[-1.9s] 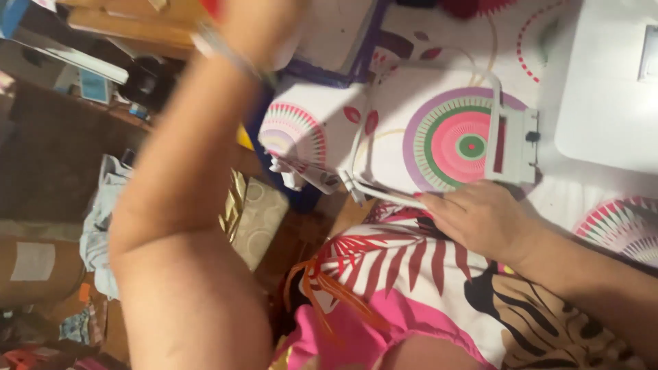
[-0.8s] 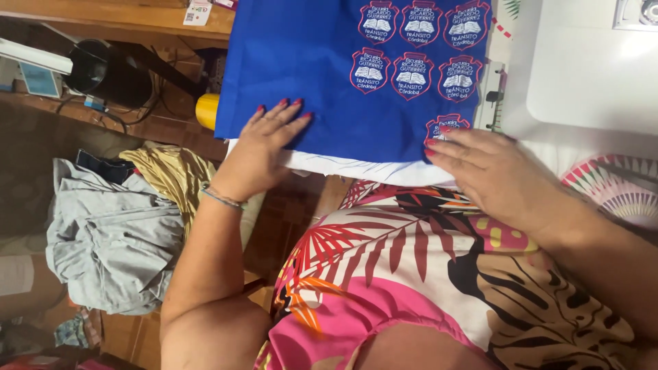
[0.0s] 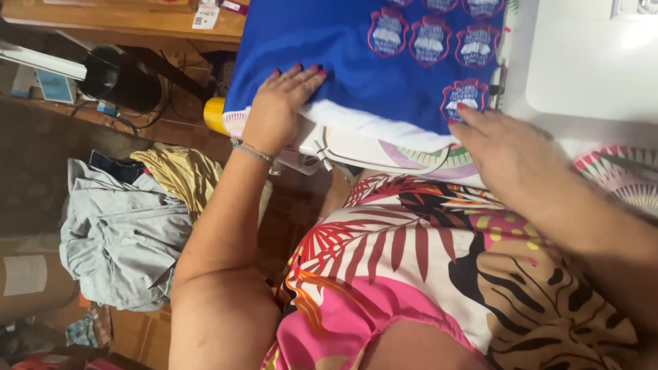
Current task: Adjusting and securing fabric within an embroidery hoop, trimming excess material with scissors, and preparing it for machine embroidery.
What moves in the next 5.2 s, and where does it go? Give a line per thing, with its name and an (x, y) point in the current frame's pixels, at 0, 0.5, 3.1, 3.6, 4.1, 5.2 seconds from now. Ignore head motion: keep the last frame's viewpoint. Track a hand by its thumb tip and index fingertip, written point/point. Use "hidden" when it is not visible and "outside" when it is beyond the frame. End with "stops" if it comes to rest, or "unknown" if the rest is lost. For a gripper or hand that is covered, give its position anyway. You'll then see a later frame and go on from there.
blue embroidered fabric with white backing: (365, 57) (362, 59) (365, 34) (358, 31) (367, 31) (366, 46)
white inner embroidery hoop: hidden hidden hidden (440, 16) (400, 51) (401, 69)
left hand: (301, 99)/(324, 72) (345, 93)/(352, 60) (414, 75)/(410, 21) (415, 76)/(412, 22) stops

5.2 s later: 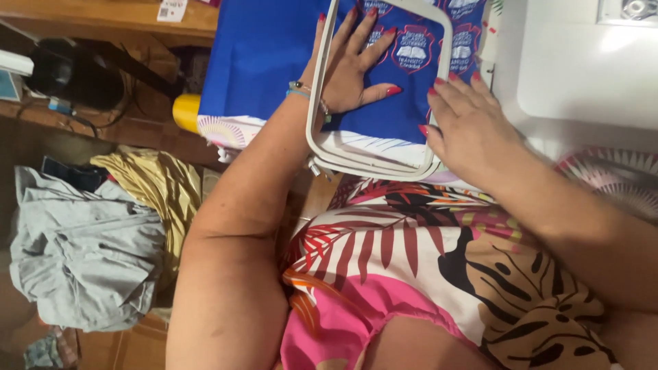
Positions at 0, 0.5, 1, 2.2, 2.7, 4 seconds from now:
blue embroidered fabric with white backing: (344, 57) (338, 76) (343, 69) (343, 61) stops
white inner embroidery hoop: (380, 80) (375, 92) (376, 87) (377, 94) stops
left hand: (396, 92)/(394, 34) (397, 90)/(392, 34) (309, 8)/(301, 27) (331, 33)/(350, 12) (332, 18)/(341, 7) (331, 27)/(340, 11)
right hand: (424, 133)/(430, 93) (428, 137)/(430, 101) (437, 138)/(432, 96) (437, 132)/(429, 105) (433, 135)/(430, 109) (478, 170)/(443, 130)

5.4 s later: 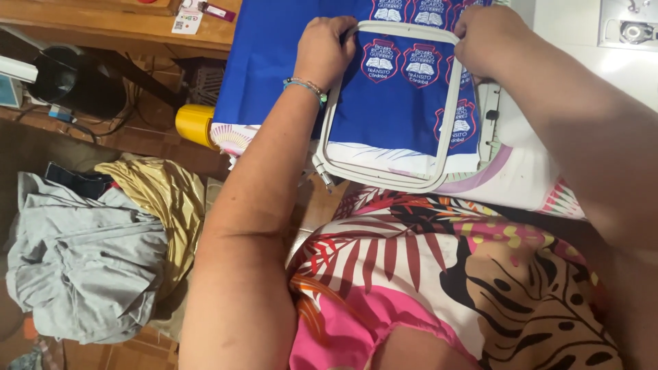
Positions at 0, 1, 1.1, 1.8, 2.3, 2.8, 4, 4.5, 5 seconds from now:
left hand: (352, 34)/(357, 24) (354, 33)/(359, 24) (353, 34)/(359, 24) (342, 36)/(353, 31) (342, 34)/(353, 23) (340, 34)/(352, 23) (379, 61)/(379, 27) (438, 112)/(453, 67) (405, 100)/(414, 45)
right hand: (466, 45)/(459, 37) (474, 68)/(461, 59) (477, 69)/(463, 63) (467, 167)/(436, 136) (458, 159)/(435, 145) (455, 172)/(437, 141) (456, 175)/(438, 144) (463, 171)/(443, 144) (485, 135)/(472, 115)

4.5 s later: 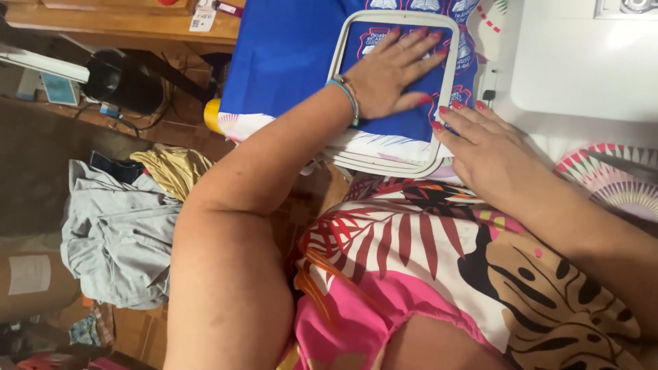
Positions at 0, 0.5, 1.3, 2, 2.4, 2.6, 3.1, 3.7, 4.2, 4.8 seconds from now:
blue embroidered fabric with white backing: (352, 57) (348, 59) (344, 38) (354, 42) (344, 45) (340, 40) (336, 45) (342, 45) (342, 44) (339, 40)
left hand: (431, 96)/(447, 50) (399, 85)/(406, 29) (339, 94)/(335, 40) (342, 89)/(339, 40) (341, 90)/(334, 40) (340, 90)/(332, 39) (338, 96)/(331, 44) stops
right hand: (455, 155)/(435, 129) (474, 118)/(462, 98) (431, 107)/(479, 103) (442, 101)/(483, 107) (442, 102)/(448, 111) (446, 106)/(448, 113) (446, 98)/(468, 107) (446, 95)/(456, 107) (445, 77)/(459, 90) (441, 85)/(454, 93)

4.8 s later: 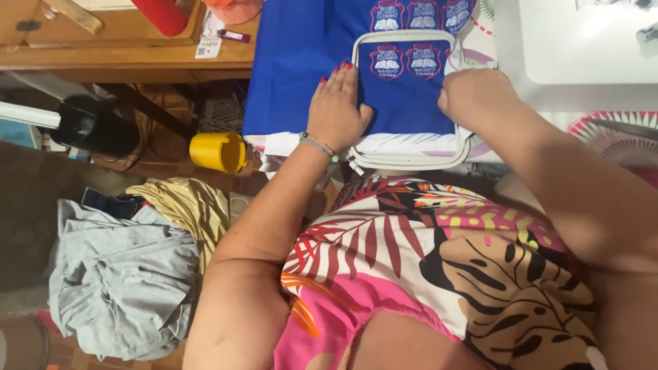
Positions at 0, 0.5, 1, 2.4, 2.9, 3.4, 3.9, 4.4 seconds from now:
blue embroidered fabric with white backing: (360, 64) (359, 66) (360, 70) (357, 87) (357, 81) (364, 61) (359, 67) (366, 63)
left hand: (365, 106)/(353, 68) (363, 66)/(358, 37) (357, 69)/(358, 39) (360, 69)/(357, 59) unknown
right hand: (451, 94)/(461, 101) (436, 41)/(471, 42) (454, 58)/(448, 52) (403, 166)/(379, 156) (425, 159)/(406, 144) (439, 56)/(427, 24) (450, 77)/(446, 51) (474, 140)/(460, 120)

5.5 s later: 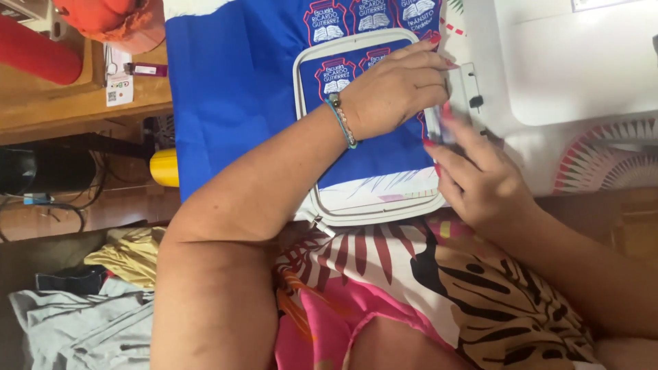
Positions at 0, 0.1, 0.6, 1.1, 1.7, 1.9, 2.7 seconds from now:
small gray hoop clip: hidden hidden hidden outside outside (654, 54) (430, 115)
left hand: (442, 91)/(441, 100) (446, 84)/(444, 90) (429, 110)/(449, 110) (422, 113)/(447, 108) (427, 101)/(446, 108) (423, 108)/(441, 104) (434, 107)/(442, 104)
right hand: (447, 156)/(431, 143) (445, 155)/(434, 140) (439, 168)/(438, 137) (460, 167)/(452, 139) outside (646, 57)/(646, 48) (443, 116)/(446, 114)

